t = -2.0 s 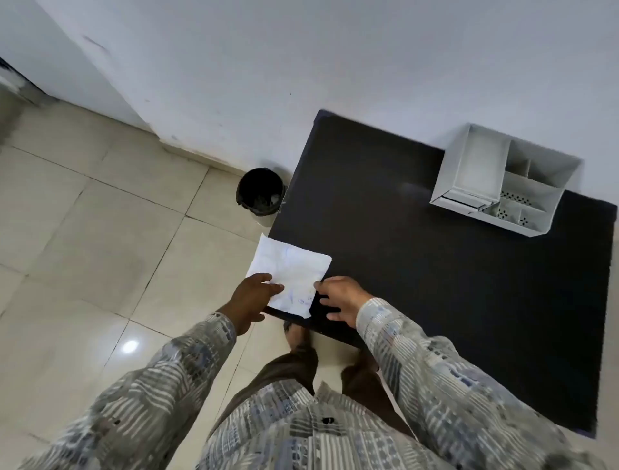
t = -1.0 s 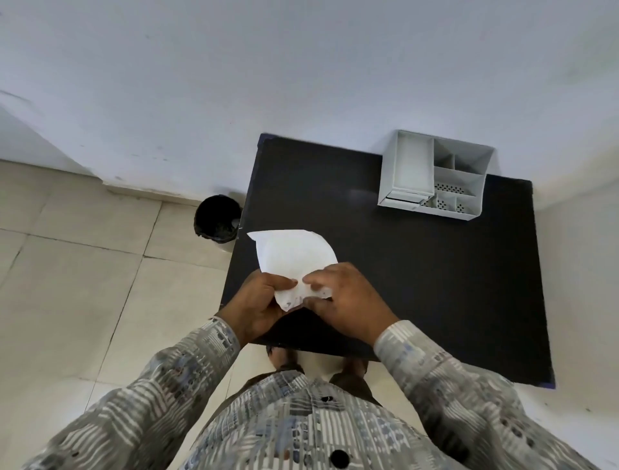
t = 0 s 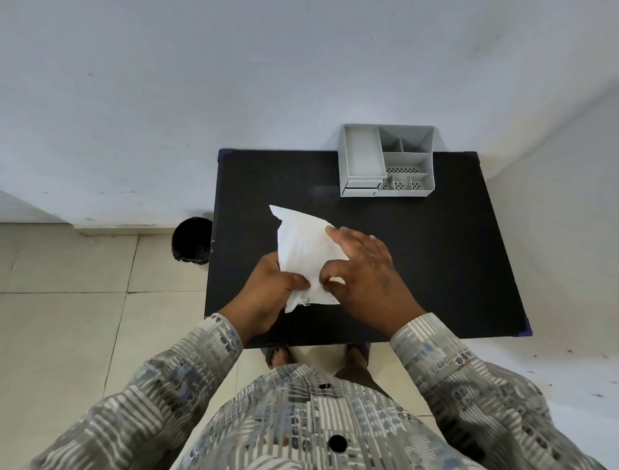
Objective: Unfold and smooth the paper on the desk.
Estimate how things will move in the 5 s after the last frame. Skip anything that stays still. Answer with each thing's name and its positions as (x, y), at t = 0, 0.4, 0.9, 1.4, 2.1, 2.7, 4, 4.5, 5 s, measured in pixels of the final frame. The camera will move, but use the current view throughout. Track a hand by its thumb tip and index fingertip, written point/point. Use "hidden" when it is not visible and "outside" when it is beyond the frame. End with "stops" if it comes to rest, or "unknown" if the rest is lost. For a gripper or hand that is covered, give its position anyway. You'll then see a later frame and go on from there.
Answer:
white paper with blue writing: (308, 255) (308, 254) (305, 257) (302, 267) (306, 253) (311, 245) (357, 244) (335, 272) (288, 296)
left hand: (308, 283)/(311, 257) (303, 280)/(310, 253) (304, 262)/(307, 249) (297, 260)/(306, 257) (309, 280)/(317, 251) (312, 259)/(313, 231) (378, 237)/(381, 239) (317, 261)/(317, 267) (281, 279)/(269, 282)
right hand: (324, 287)/(326, 287) (327, 280)/(329, 263) (316, 284)/(315, 267) (312, 278)/(312, 273) (321, 293)/(311, 283) (337, 300)/(345, 297) (403, 269)/(395, 235) (381, 264)/(368, 269) (326, 293)/(321, 294)

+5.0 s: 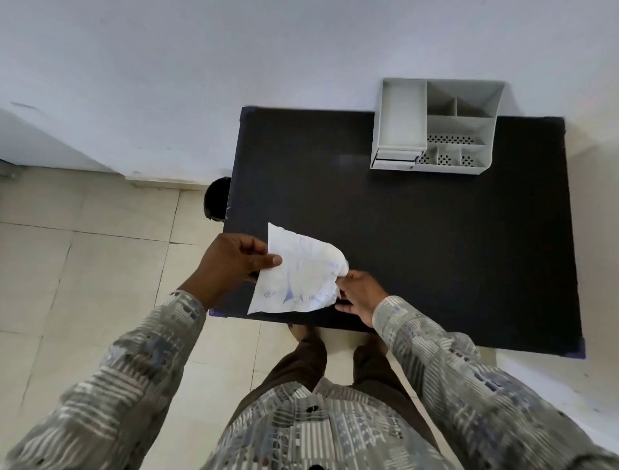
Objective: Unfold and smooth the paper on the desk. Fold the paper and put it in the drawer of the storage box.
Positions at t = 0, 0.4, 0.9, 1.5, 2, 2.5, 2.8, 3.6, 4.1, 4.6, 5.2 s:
white paper with blue writing: (298, 273) (295, 272) (291, 264) (281, 269) (281, 270) (294, 276) stops
glossy plain white paper: hidden hidden hidden (341, 267) (370, 255) (400, 225) (415, 238) (447, 263) (438, 253) (446, 257) (410, 230)
left hand: (277, 263)/(265, 263) (271, 258)/(268, 258) (293, 279)/(299, 236) (295, 295)/(299, 247) (327, 269)/(312, 217) (392, 256)/(394, 239) (410, 260)/(418, 266) (447, 292)/(431, 266) (445, 284)/(426, 257) (428, 243)/(417, 232) (415, 256)/(399, 236)
right hand: (333, 279)/(327, 280) (330, 273)/(331, 279) (333, 274)/(336, 274) (356, 268)/(360, 269) (390, 252)/(386, 248) (447, 198)/(460, 182) (428, 248)/(416, 235) (467, 267)/(452, 244) (489, 237)/(458, 239) (461, 275)/(449, 263) (425, 245)/(427, 236)

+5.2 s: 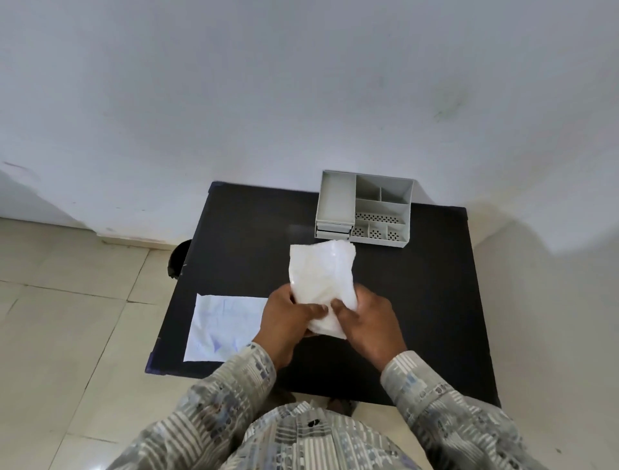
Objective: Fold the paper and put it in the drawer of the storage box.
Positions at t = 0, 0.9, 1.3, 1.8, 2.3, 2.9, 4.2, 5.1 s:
glossy plain white paper: (323, 286) (343, 275) (359, 276) (367, 273) (357, 258) (343, 250) (332, 246) (326, 243)
small gray organizer drawer: (333, 229) (333, 229) (337, 225) (332, 231) (331, 229) (324, 244) (331, 250) (330, 250)
left hand: (325, 308)/(316, 291) (312, 238)/(315, 236) (319, 238)/(329, 226) (311, 264)/(318, 250) (318, 237)/(321, 239) (312, 264)/(316, 268) (311, 255)/(314, 255) (314, 282)/(317, 259)
right hand: (334, 298)/(338, 292) (352, 288)/(356, 272) (367, 288)/(374, 276) (375, 284)/(380, 271) (364, 266)/(370, 254) (350, 258)/(356, 246) (349, 253)/(347, 252) (330, 253)/(328, 238)

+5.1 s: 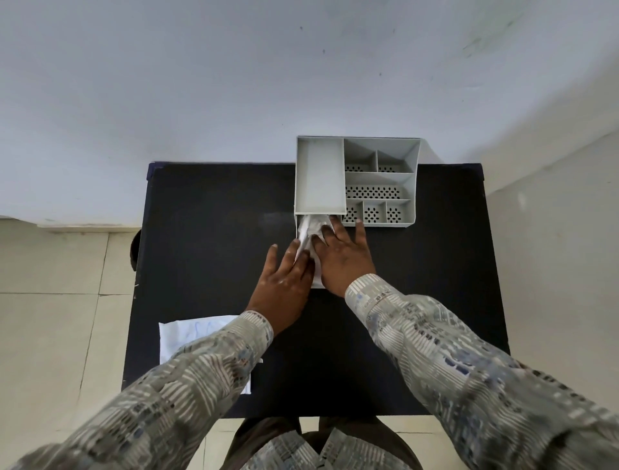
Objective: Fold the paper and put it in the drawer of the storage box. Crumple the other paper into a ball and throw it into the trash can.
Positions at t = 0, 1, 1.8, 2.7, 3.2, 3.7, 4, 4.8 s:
white paper with blue writing: (191, 336) (191, 336) (191, 336) (191, 336) (191, 336) (191, 336) (191, 336) (193, 368)
glossy plain white paper: (312, 242) (317, 229) (320, 230) (319, 219) (322, 221) hidden hidden hidden
small gray organizer drawer: (318, 252) (319, 234) (320, 232) (320, 225) (321, 223) stops
left hand: (302, 295)/(304, 263) (300, 277)/(302, 255) (305, 260)/(308, 251) (304, 250)/(315, 228) (306, 238)/(317, 220) (281, 250)/(300, 222) (279, 262)/(285, 236) (214, 374)/(186, 335)
right hand: (319, 258)/(315, 235) (314, 265)/(311, 235) (326, 260)/(320, 243) (336, 245)/(332, 230) (332, 257)/(332, 235) (331, 246)/(331, 228) (325, 250)/(324, 228) (216, 349)/(222, 336)

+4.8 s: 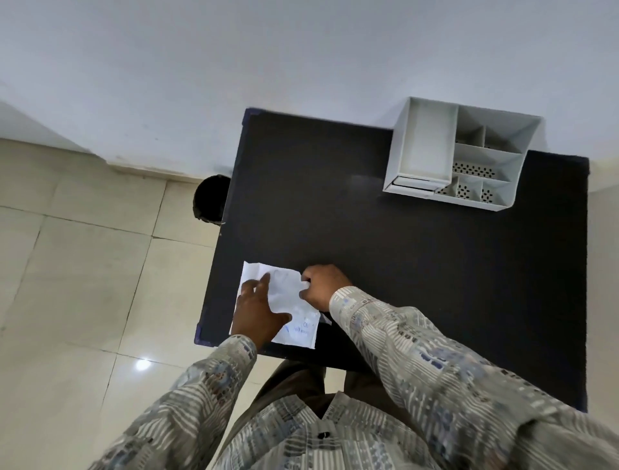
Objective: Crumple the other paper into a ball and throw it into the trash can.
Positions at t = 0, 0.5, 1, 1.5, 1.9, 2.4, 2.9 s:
white paper with blue writing: (282, 304) (279, 322) (234, 359) outside outside outside (160, 175)
left hand: (293, 316)/(267, 277) (284, 294)/(286, 281) (239, 312)/(248, 296) (47, 343)/(75, 328) outside (8, 184)/(42, 198) (137, 191)/(140, 197)
right hand: (299, 293)/(301, 284) (278, 275)/(263, 268) (259, 329)/(256, 286) (79, 325)/(78, 305) outside (78, 188)/(79, 183) (185, 188)/(187, 189)

